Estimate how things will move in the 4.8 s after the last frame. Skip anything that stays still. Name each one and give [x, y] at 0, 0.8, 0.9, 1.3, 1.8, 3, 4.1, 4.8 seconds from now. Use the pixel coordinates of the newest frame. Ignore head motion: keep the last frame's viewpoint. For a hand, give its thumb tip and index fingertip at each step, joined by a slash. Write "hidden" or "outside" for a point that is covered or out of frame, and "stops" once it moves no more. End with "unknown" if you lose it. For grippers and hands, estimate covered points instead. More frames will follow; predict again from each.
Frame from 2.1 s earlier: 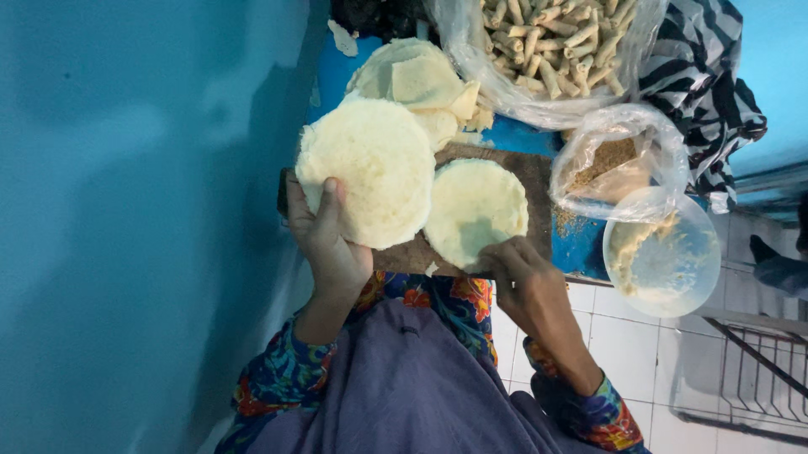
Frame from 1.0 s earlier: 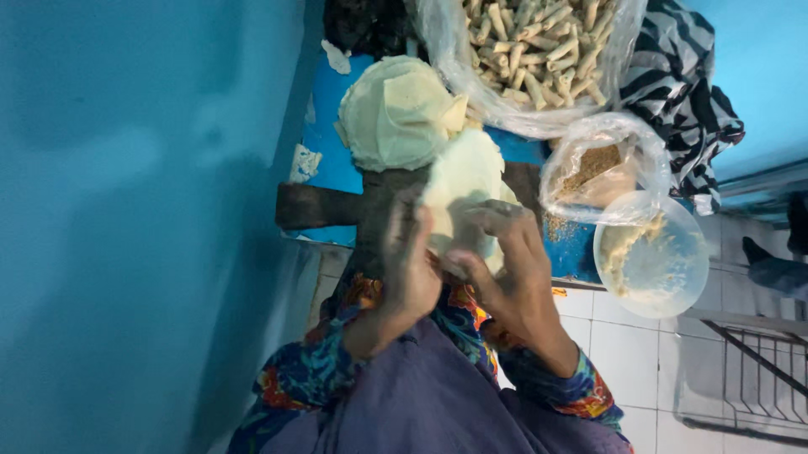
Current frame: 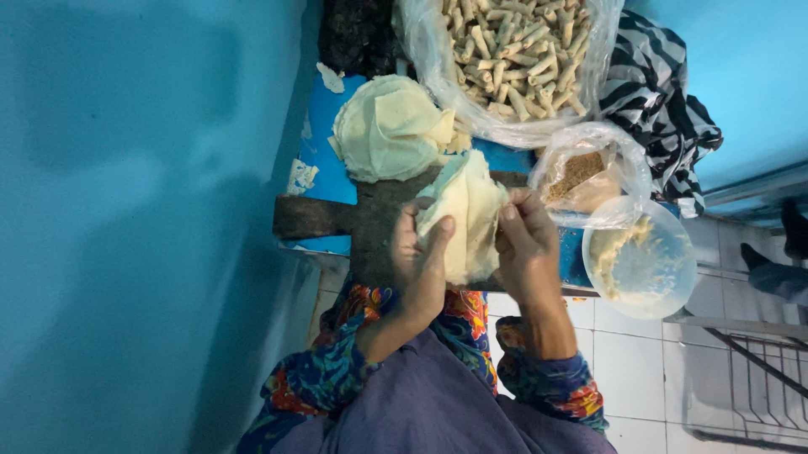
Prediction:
stack of round pale pastry wrappers: [452, 212] [375, 219] [326, 208] [340, 202] [352, 205] [465, 196] [457, 211] [457, 229]
thin round pastry wrapper: [486, 214] [551, 223] [558, 222] [465, 225] [466, 234] [454, 232] stops
left hand: [448, 224]/[439, 206] [325, 220]/[316, 196] [286, 223]/[278, 195] [301, 214]/[294, 193] [317, 210]/[315, 193] [457, 248]/[458, 223] [440, 238]/[435, 224] [444, 239]/[428, 224]
right hand: [505, 203]/[498, 197] [596, 194]/[589, 183] [585, 190]/[574, 185] [509, 199]/[506, 203] [508, 228]/[511, 222] [470, 239]/[477, 232] [489, 232]/[495, 230] [501, 214]/[508, 203]

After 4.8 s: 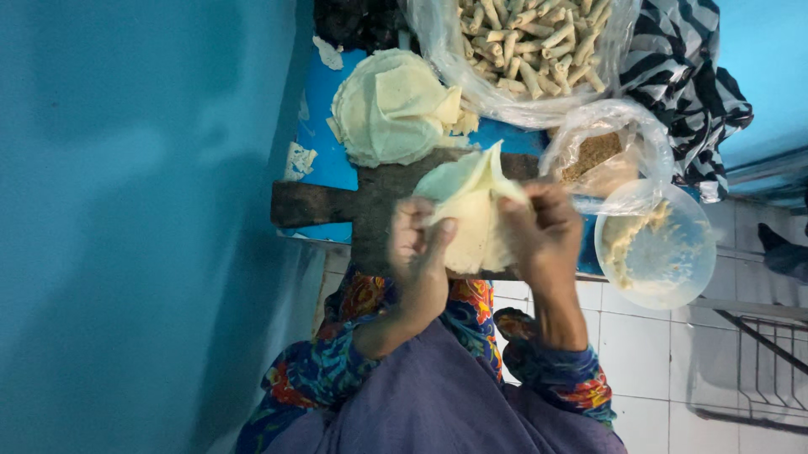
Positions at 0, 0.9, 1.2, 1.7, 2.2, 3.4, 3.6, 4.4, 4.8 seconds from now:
stack of round pale pastry wrappers: [462, 212] [325, 181] [334, 188] [347, 188] [359, 186] [389, 191] [390, 192] [375, 186] [368, 173]
thin round pastry wrapper: [501, 208] [531, 209] [467, 214] [471, 216] [471, 216] [470, 216] [471, 217] [471, 219] [482, 219]
left hand: [448, 223]/[431, 207] [289, 210]/[278, 186] [308, 205]/[294, 188] [322, 203]/[306, 187] [330, 203]/[315, 186] [366, 199]/[352, 184] [365, 201]/[353, 186] [347, 194]/[337, 178] [335, 186]/[326, 170]
right hand: [509, 196]/[516, 185] [564, 193]/[557, 163] [495, 202]/[498, 186] [532, 222]/[547, 198] [436, 260]/[438, 216] [503, 191]/[508, 184] [508, 186]/[509, 177] [517, 186]/[522, 175] [428, 257]/[433, 209]

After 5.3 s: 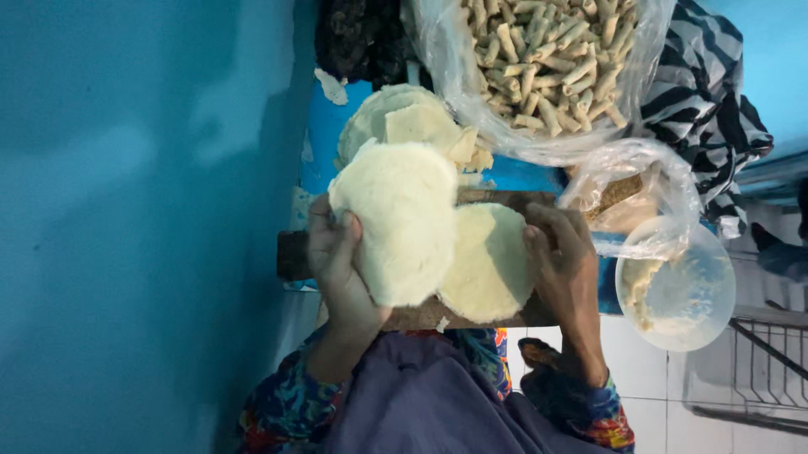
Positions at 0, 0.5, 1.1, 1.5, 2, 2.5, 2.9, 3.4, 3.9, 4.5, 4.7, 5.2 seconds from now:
stack of round pale pastry wrappers: [396, 221] [438, 230] [431, 224] [407, 204] [463, 211] [467, 212] [467, 228] [418, 235] [347, 225] [363, 226] [362, 226] [369, 228]
thin round pastry wrapper: hidden hidden hidden hidden hidden hidden [500, 230] [547, 232] [505, 244] [476, 247] [478, 244] [484, 249]
left hand: [348, 218]/[346, 191] [406, 230]/[419, 208] [399, 222]/[419, 203] [357, 211]/[381, 176] [445, 235]/[448, 234] [461, 244]/[463, 234] [467, 237]/[456, 221] [371, 236]/[359, 213] [302, 238]/[298, 208] [326, 233]/[319, 209] [324, 233]/[317, 208] [334, 234]/[326, 207]
right hand: [530, 235]/[535, 215] [523, 224]/[524, 219] [512, 275]/[508, 263] [483, 304]/[481, 294] [473, 274]/[489, 244] [495, 254]/[498, 246] [524, 208]/[515, 199] [600, 200]/[593, 194] [554, 216]/[544, 196] [508, 228]/[505, 211] [512, 235]/[516, 206] [448, 275]/[438, 247]

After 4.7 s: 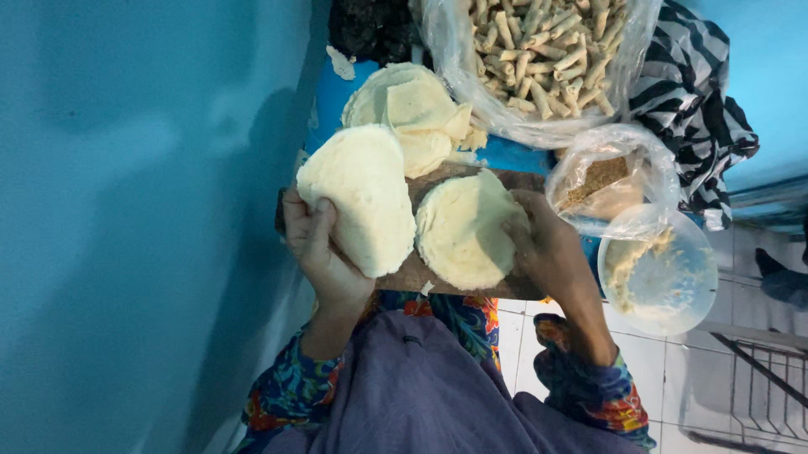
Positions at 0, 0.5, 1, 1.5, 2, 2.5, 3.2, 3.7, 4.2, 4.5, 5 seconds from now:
stack of round pale pastry wrappers: [359, 198] [365, 201] [360, 202] [369, 204] [371, 205] [373, 204] [452, 201] [449, 198] [445, 201] [446, 215] [468, 226]
thin round pastry wrapper: hidden hidden hidden hidden hidden hidden hidden hidden hidden [479, 211] [500, 221]
left hand: [322, 200]/[317, 177] [331, 202]/[326, 178] [330, 206]/[325, 182] [338, 206]/[331, 181] [341, 206]/[334, 186] [343, 205]/[338, 185] [456, 239]/[463, 235] [450, 240]/[454, 235] [459, 238]/[451, 209] [440, 230]/[442, 211] [475, 249]/[447, 202]
right hand: [506, 225]/[512, 198] [440, 258]/[432, 229] [462, 279]/[464, 262] [456, 268]/[454, 261] [451, 264]/[452, 259] [445, 269]/[444, 260] [467, 250]/[479, 223] [471, 244]/[479, 230] [476, 240]/[479, 231] [503, 212]/[504, 191] [495, 224]/[499, 210]

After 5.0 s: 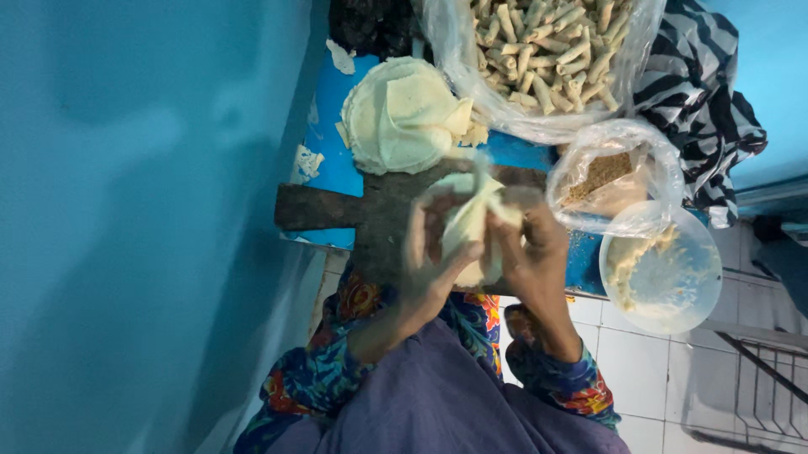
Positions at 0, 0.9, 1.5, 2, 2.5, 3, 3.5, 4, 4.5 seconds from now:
stack of round pale pastry wrappers: [470, 222] [454, 247] [337, 286] [400, 303] [394, 293] [393, 297] [427, 265] [482, 200] [473, 174]
thin round pastry wrapper: [501, 217] [523, 230] [491, 223] [475, 228] [469, 232] stops
left hand: [476, 245]/[448, 198] [418, 232]/[426, 219] [316, 225]/[353, 199] [453, 278]/[451, 251] [455, 274]/[441, 248] [455, 275]/[441, 251] [406, 210]/[424, 211] [452, 212]/[478, 194] [466, 214]/[481, 187]
right hand: [496, 220]/[501, 206] [534, 197]/[530, 197] [536, 202]/[526, 186] [507, 223]/[512, 203] [524, 212]/[516, 185] [465, 205]/[459, 189] [459, 242]/[456, 210] [516, 186]/[540, 161] [480, 235]/[493, 221]

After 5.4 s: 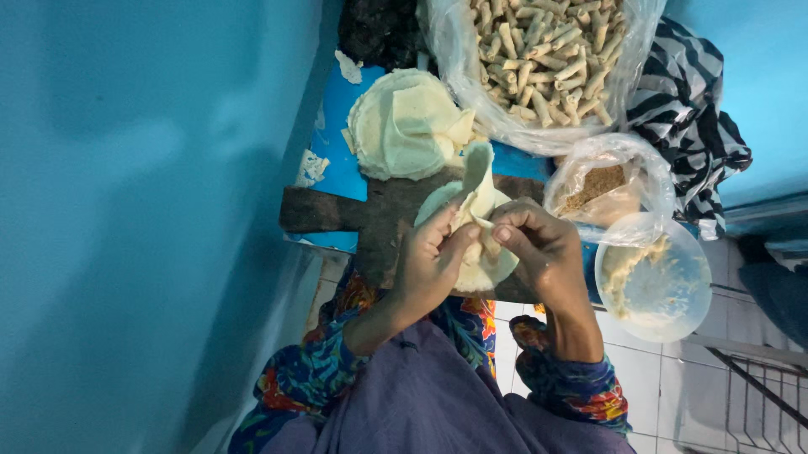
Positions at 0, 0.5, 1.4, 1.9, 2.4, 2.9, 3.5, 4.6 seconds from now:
stack of round pale pastry wrappers: [476, 192] [476, 198] [468, 215] [474, 227] [456, 216] [359, 191] [358, 194] [366, 203]
thin round pastry wrapper: hidden [491, 231] [490, 212] [509, 202] [545, 197] [555, 202] [478, 233] [477, 234]
left hand: [481, 230]/[484, 204] [473, 232]/[481, 200] [476, 230]/[470, 196] [462, 225]/[467, 205] [440, 224]/[454, 216] [323, 185]/[323, 163] [320, 185]/[322, 164] [330, 190]/[335, 168]
right hand: [499, 230]/[497, 234] [507, 224]/[504, 227] [494, 226]/[506, 205] [499, 222]/[516, 188] [560, 170]/[555, 170] [580, 174]/[559, 164] [505, 215]/[510, 210] [470, 289]/[469, 281]

